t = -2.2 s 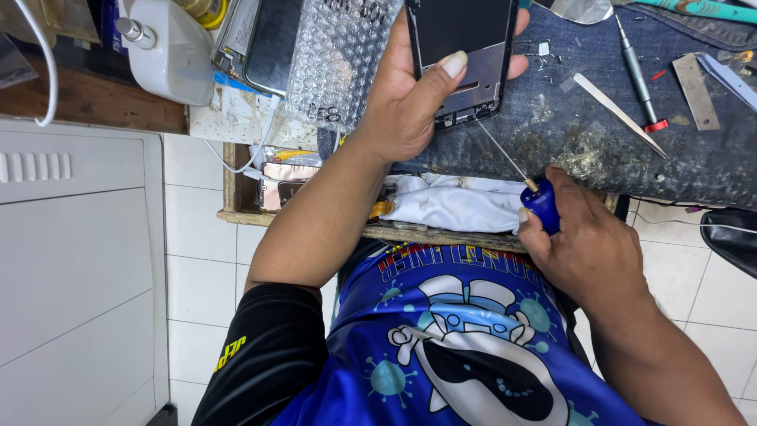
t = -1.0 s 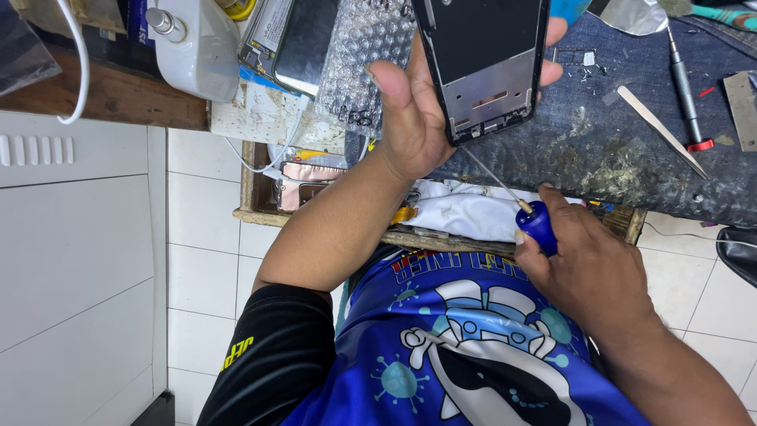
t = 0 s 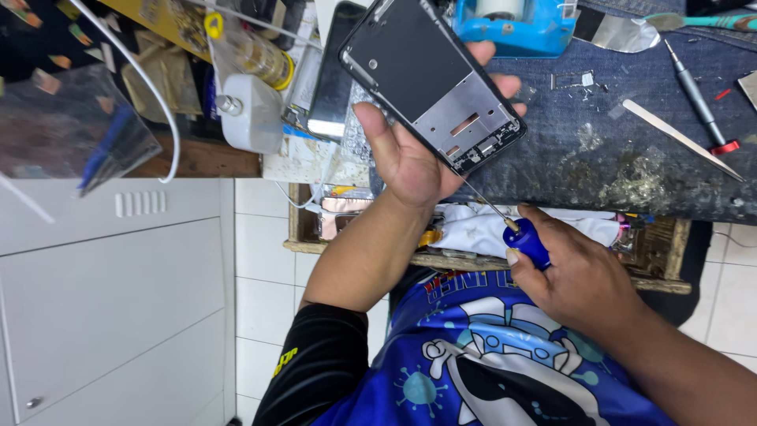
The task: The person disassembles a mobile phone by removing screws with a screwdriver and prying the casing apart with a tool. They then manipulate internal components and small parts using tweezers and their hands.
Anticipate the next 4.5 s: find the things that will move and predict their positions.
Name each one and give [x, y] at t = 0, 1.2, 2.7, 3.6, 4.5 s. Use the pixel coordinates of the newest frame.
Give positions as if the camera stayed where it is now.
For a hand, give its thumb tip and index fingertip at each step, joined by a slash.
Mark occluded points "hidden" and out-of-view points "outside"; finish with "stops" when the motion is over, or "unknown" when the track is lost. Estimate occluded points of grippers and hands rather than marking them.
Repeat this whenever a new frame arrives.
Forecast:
black phone frame: [431, 80] [446, 95] [459, 103] [485, 127] [515, 148]
blue electric rotary tool with thin metal rod: [528, 243] [495, 222] [493, 220] [581, 171] outside
left hand: [353, 113]/[449, 48] [365, 139]/[461, 56] [391, 146]/[475, 53] [413, 130]/[518, 76] [475, 103]/[551, 104]
right hand: [513, 257]/[526, 206] [480, 243]/[490, 185] [476, 244]/[486, 183] [559, 197]/[603, 126] outside

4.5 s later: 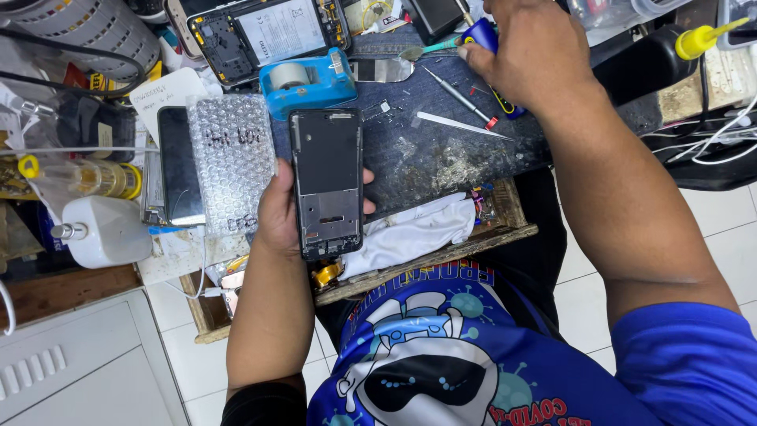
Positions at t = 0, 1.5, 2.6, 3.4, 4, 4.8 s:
black phone frame: [328, 182] [369, 164] [367, 179] stops
blue electric rotary tool with thin metal rod: [485, 45] [494, 67] stops
metal tweezers: [461, 125] [504, 96] [475, 209] [476, 208] [467, 204] [468, 201]
left hand: [273, 159]/[342, 140] [382, 187]/[352, 146] [383, 214]/[368, 162] [385, 216]/[366, 166] stops
right hand: [468, 55]/[493, 9] [483, 110]/[491, 99] [430, 196]/[436, 188] [425, 194]/[432, 185] stops

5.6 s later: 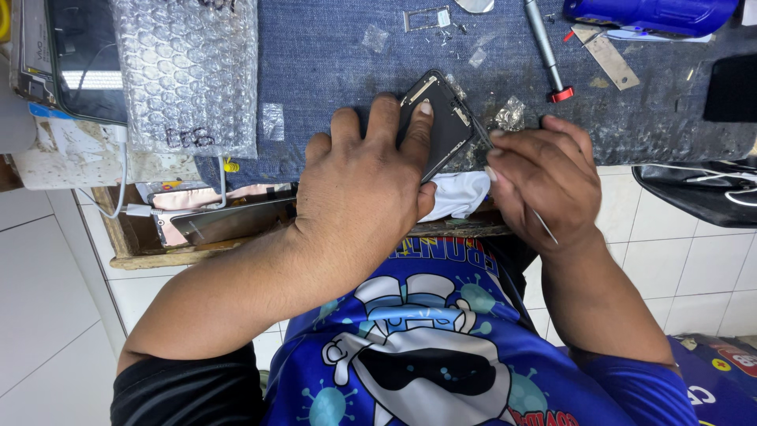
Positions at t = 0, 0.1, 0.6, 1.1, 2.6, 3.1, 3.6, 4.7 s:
black phone frame: [412, 133] [411, 132] [414, 131] [427, 125] [425, 124] [417, 174] [465, 187] [458, 168]
metal tweezers: [517, 183] [508, 178] [522, 197] [547, 186] [543, 122] [562, 155] [555, 171] [543, 215]
left hand: [425, 189]/[417, 111] [425, 190]/[417, 110] [414, 180]/[429, 110] [413, 148]/[446, 103] [415, 146]/[441, 104] [374, 195]/[420, 113] [436, 197]/[436, 186] [440, 203]/[450, 183]
right hand: [486, 165]/[496, 161] [486, 164]/[494, 159] [487, 168]/[501, 162] [509, 168]/[523, 165] [502, 132]/[496, 129] [523, 146]/[521, 131] [506, 155]/[510, 138] [506, 196]/[513, 186]

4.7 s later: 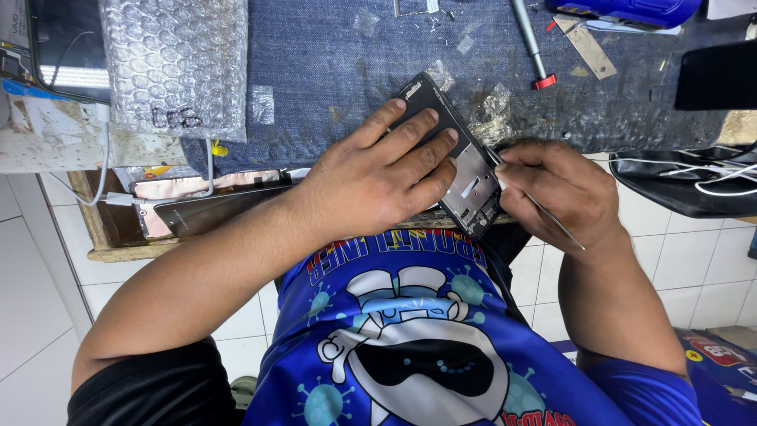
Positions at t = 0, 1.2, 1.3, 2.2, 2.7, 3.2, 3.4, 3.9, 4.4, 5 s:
metal tweezers: [535, 199] [546, 215] [547, 217] [516, 183] [503, 173] [511, 178] [493, 136] [489, 144] [490, 129] [598, 162]
right hand: [498, 182]/[505, 171] [512, 196]/[516, 190] [512, 197]/[517, 191] [480, 170]/[485, 154] [468, 155]/[473, 139] [465, 146]/[472, 130] [456, 121]/[457, 109] [445, 116]/[447, 106] [444, 110]/[443, 97] [532, 149]/[543, 135]

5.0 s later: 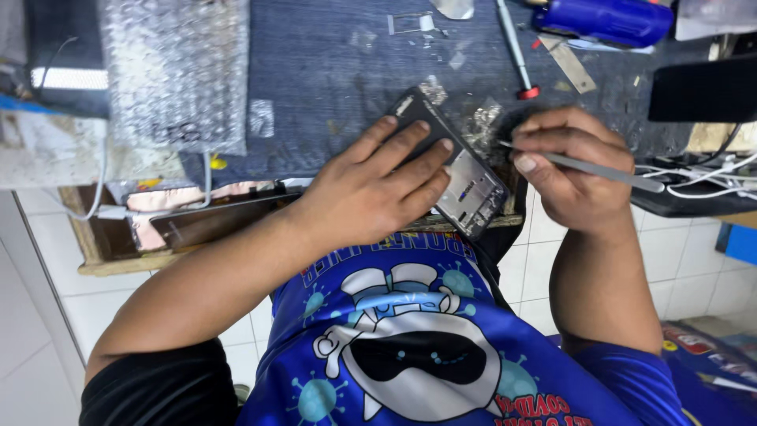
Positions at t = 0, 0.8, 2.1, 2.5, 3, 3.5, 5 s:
black phone frame: [446, 161] [418, 145] [405, 141] stops
metal tweezers: [580, 166] [563, 198] [541, 201] [531, 203] [525, 204] [532, 193] [518, 180]
left hand: [422, 200]/[438, 175] [402, 186]/[422, 151] [425, 206]/[446, 162] [425, 204]/[446, 164] stops
right hand: [519, 154]/[528, 141] [512, 187]/[530, 174] [489, 181]/[513, 174] [481, 179]/[504, 174] [479, 176]/[501, 173] [476, 171]/[499, 166] [460, 157]/[481, 154]

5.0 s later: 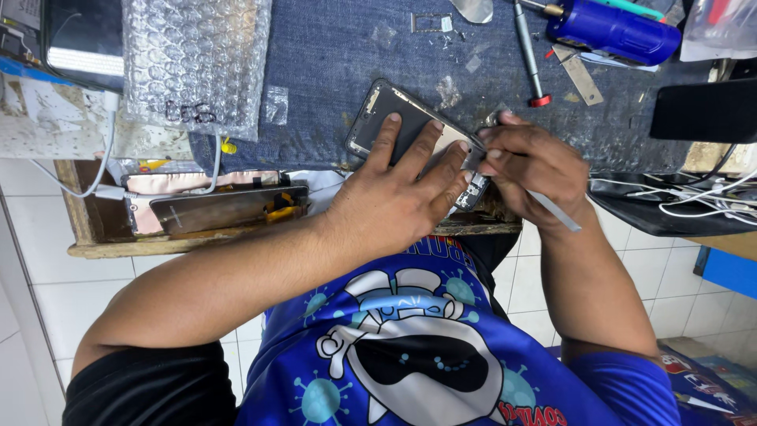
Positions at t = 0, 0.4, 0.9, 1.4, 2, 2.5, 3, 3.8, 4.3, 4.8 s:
black phone frame: [420, 142] [418, 145] [418, 144] [417, 144] [412, 144] [411, 143] [413, 142] [441, 163] [425, 138] [417, 140]
metal tweezers: [532, 192] [521, 182] [512, 172] [515, 174] [488, 156] [491, 160] [493, 154] [648, 192] [582, 207] [536, 196]
left hand: [437, 211]/[461, 176] [437, 212]/[459, 175] [437, 219]/[459, 177] [440, 213]/[457, 178] [435, 216]/[454, 180] [437, 217]/[454, 179] [435, 218]/[455, 177] [432, 199]/[474, 149] [425, 189]/[444, 123] [423, 194]/[426, 128]
right hand: [476, 166]/[497, 164] [467, 159]/[485, 157] [458, 151]/[474, 148] [454, 151]/[471, 148] [437, 139]/[448, 137] [436, 137]/[449, 137] [434, 134]/[446, 129] [616, 180]/[621, 170] [544, 179]/[558, 180] [496, 173]/[507, 172]

